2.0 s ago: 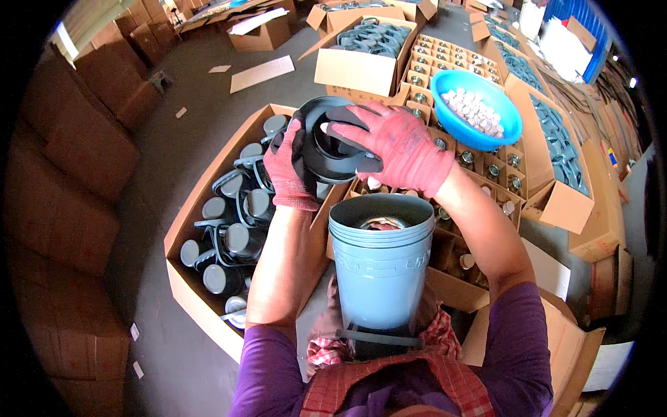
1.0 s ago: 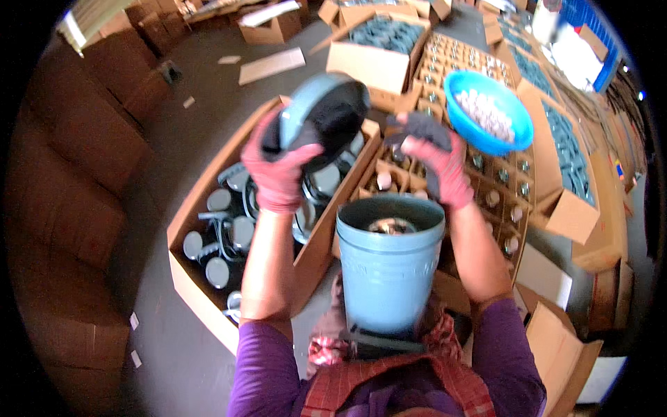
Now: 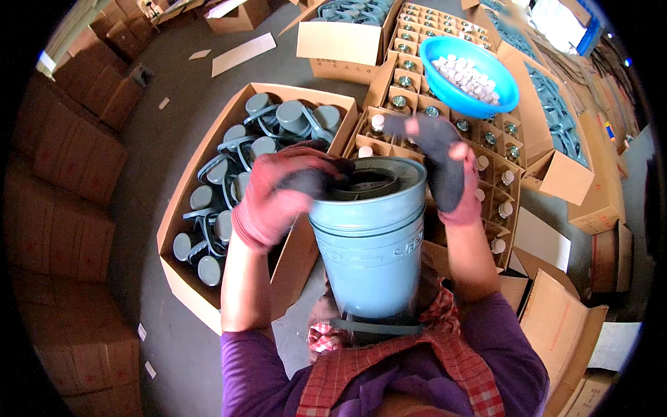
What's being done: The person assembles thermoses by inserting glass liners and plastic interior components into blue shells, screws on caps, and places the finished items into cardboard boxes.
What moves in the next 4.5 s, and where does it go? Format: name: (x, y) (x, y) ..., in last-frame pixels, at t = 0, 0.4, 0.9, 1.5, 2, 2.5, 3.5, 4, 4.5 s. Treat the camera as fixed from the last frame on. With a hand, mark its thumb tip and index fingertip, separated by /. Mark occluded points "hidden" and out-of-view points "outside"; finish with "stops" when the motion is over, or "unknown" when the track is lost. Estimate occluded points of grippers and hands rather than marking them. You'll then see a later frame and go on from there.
blue thermos shell: (372, 266) (385, 258) (385, 254) (389, 253) (383, 276) (385, 280) (405, 261) (332, 260) (247, 250)
round blue thermos base cap: (369, 190) (391, 184) (401, 184) (399, 183) (418, 189) (405, 214) (423, 190) (261, 209) hidden
left hand: (326, 206)/(335, 169) (375, 223)/(362, 178) (415, 217)/(402, 177) (379, 210)/(373, 167) (421, 227)/(413, 187) (376, 253)/(376, 212) (379, 232)/(390, 214) (295, 270)/(303, 269) (255, 293)/(223, 273)
right hand: (465, 145)/(411, 127) (465, 147)/(407, 114) (454, 149)/(395, 125) (468, 140)/(418, 109) (453, 143)/(379, 145) (483, 177)/(409, 168) (496, 165)/(458, 152) (433, 323)/(439, 307) (256, 207)/(276, 177)

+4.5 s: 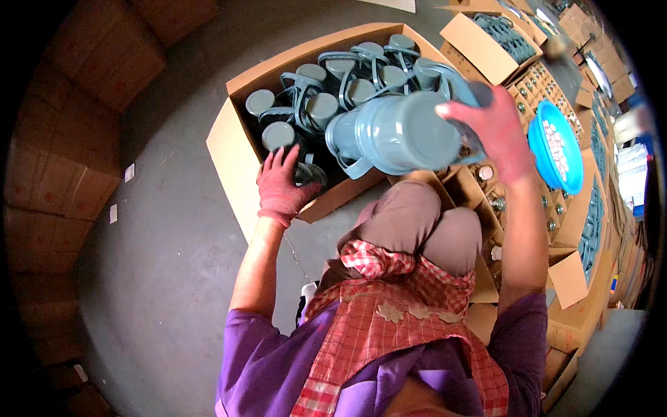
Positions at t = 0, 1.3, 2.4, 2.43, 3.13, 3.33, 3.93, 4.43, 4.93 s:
blue thermos shell: (396, 133) (377, 142) stops
blue thermos shell: (281, 139) (283, 116) (465, 221) (467, 217) (499, 205) (502, 198) stops
round blue thermos base cap: hidden hidden (476, 160) (478, 160) (489, 152) (498, 135) (488, 140) (487, 140) (508, 152)
silver glass liner: hidden hidden hidden hidden (534, 204) (534, 204) (490, 211) stops
left hand: (313, 185)/(298, 147) (247, 85)/(239, 72) (432, 90)/(451, 101) (439, 93)/(460, 106) (452, 112)/(457, 87) (491, 156)/(494, 113) (482, 152)/(488, 130) (482, 154)/(486, 133) (502, 155)/(501, 135)
right hand: (443, 109)/(454, 104) (405, 160)/(400, 160) (509, 169)/(493, 151) (509, 170)/(495, 146) (527, 159)/(512, 126) (489, 134)/(478, 120) (467, 196)/(479, 206) (480, 204)/(488, 202) (483, 199)/(489, 205)

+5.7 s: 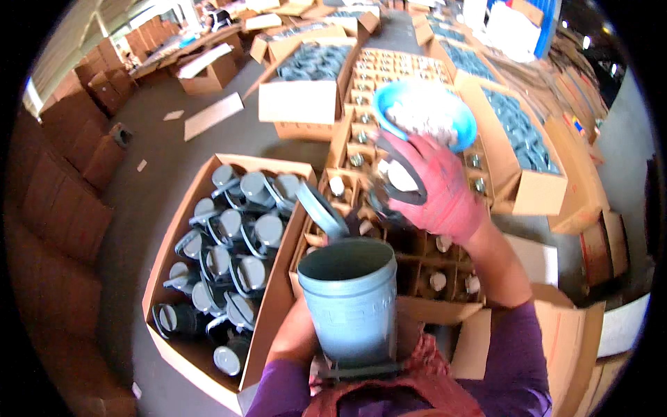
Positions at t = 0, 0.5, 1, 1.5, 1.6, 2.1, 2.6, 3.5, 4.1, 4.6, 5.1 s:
blue thermos shell: (352, 311) (352, 311) (352, 311) (355, 337) (352, 335) (356, 333) (359, 331) (350, 318) (373, 327) (366, 336) (365, 349)
round blue thermos base cap: (321, 210) (225, 236) (259, 201) (356, 277) (348, 276) (348, 270) (370, 259) (344, 262) (369, 284) (366, 284) (362, 308)
silver glass liner: (394, 193) (359, 195) (346, 274) hidden hidden hidden hidden hidden hidden hidden hidden
left hand: (313, 221)/(330, 207) (237, 210)/(263, 176) (219, 228)/(227, 198) (317, 312)/(326, 268) (310, 323)/(316, 269) (350, 315)/(336, 261) (376, 297)/(367, 249) (311, 288)/(318, 264) (372, 267)/(375, 245) (335, 292)/(350, 290) (314, 323)/(323, 313)
right hand: (390, 203)/(376, 139) (415, 127)/(383, 115) (362, 252)/(343, 239) (416, 246)/(386, 244) (409, 263)/(379, 240) (364, 275)/(374, 248) (411, 214)/(365, 207) (426, 243)/(373, 226) (397, 286)/(373, 261) (379, 289)/(366, 265) (373, 301)/(362, 275)

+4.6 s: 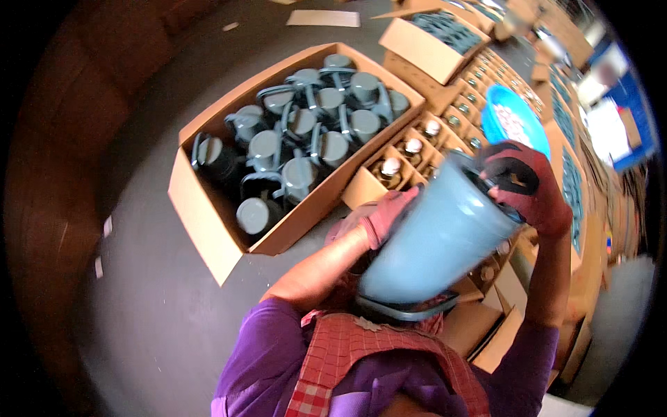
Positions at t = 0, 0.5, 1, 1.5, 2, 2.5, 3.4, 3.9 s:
blue thermos shell: (432, 245) (426, 258) (360, 224) (406, 176) (288, 141) (225, 171) (237, 179) (237, 179)
blue thermos shell: (217, 158) (217, 158) (217, 158) (217, 158) (217, 158) (217, 158) (206, 128) (417, 195)
round blue thermos base cap: (482, 190) (470, 206) (326, 147) (343, 120) (208, 154) hidden hidden hidden
left hand: (425, 196)/(424, 206) (382, 216)/(389, 213) (316, 211)/(333, 210) (287, 164)/(279, 157) (282, 230)/(270, 206) (277, 227)/(267, 213) (178, 111)/(175, 112) (340, 306)/(355, 291)
right hand: (491, 198)/(489, 177) (484, 204)/(482, 182) (425, 323)/(425, 304) (491, 245)/(496, 234) (410, 114)/(410, 92) (237, 159)/(230, 156) (360, 168)/(356, 161) (481, 122)/(465, 115)

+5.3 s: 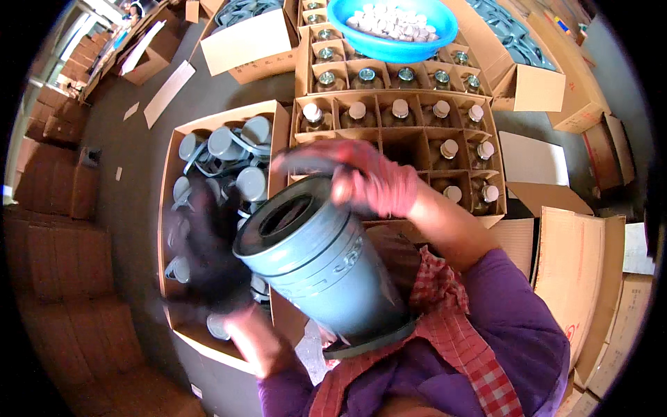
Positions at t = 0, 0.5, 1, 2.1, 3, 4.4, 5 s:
blue thermos shell: (339, 284) (328, 277) (337, 281) (337, 281) (356, 292) (353, 275) (357, 282)
round blue thermos base cap: (292, 221) (283, 220) (251, 174) (231, 236) (332, 222) (322, 214) (328, 230)
silver glass liner: hidden (353, 160) (352, 155) (313, 196) hidden hidden hidden
left hand: (183, 233)/(186, 185) (264, 289)/(251, 236) (210, 182)/(223, 162) (222, 194)/(235, 160) (313, 293)/(293, 228) (294, 265)/(290, 218) (291, 288)/(300, 240)
right hand: (321, 224)/(278, 176) (338, 148)/(337, 134) (355, 162)/(343, 135) (351, 156)/(297, 147) (387, 151)/(350, 166) (397, 151)/(317, 146) (393, 183)/(339, 175)

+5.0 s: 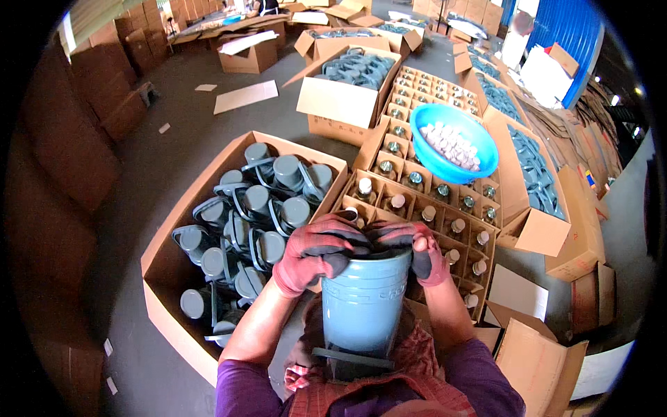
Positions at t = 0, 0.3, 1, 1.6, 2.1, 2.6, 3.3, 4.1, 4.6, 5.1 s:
blue thermos shell: (363, 311) (371, 320) (380, 346) (371, 305) (307, 296) (175, 261) (175, 282) stops
blue thermos shell: (193, 241) (193, 241) (193, 241) (193, 241) (193, 241) (197, 242) (203, 243) (317, 283) (352, 300) (314, 296)
round blue thermos base cap: (370, 259) (377, 279) (388, 318) (372, 230) (243, 241) hidden hidden hidden hidden hidden
left hand: (337, 279)/(353, 255) (357, 241)/(383, 246) (384, 272)/(408, 279) (329, 295)/(339, 293) (287, 314)/(294, 309) (208, 267)/(212, 255) (203, 245)/(197, 226) (288, 401)/(292, 394) (275, 253)/(285, 237) (216, 209)/(248, 181)
right hand: (422, 247)/(384, 234) (410, 296)/(385, 280) (409, 331)/(386, 309) (446, 316)/(430, 279) (413, 358)/(410, 340) (189, 238)/(177, 232) (258, 261)/(252, 254) (370, 159)/(346, 165) (353, 226)/(353, 223) (330, 214)/(314, 190)

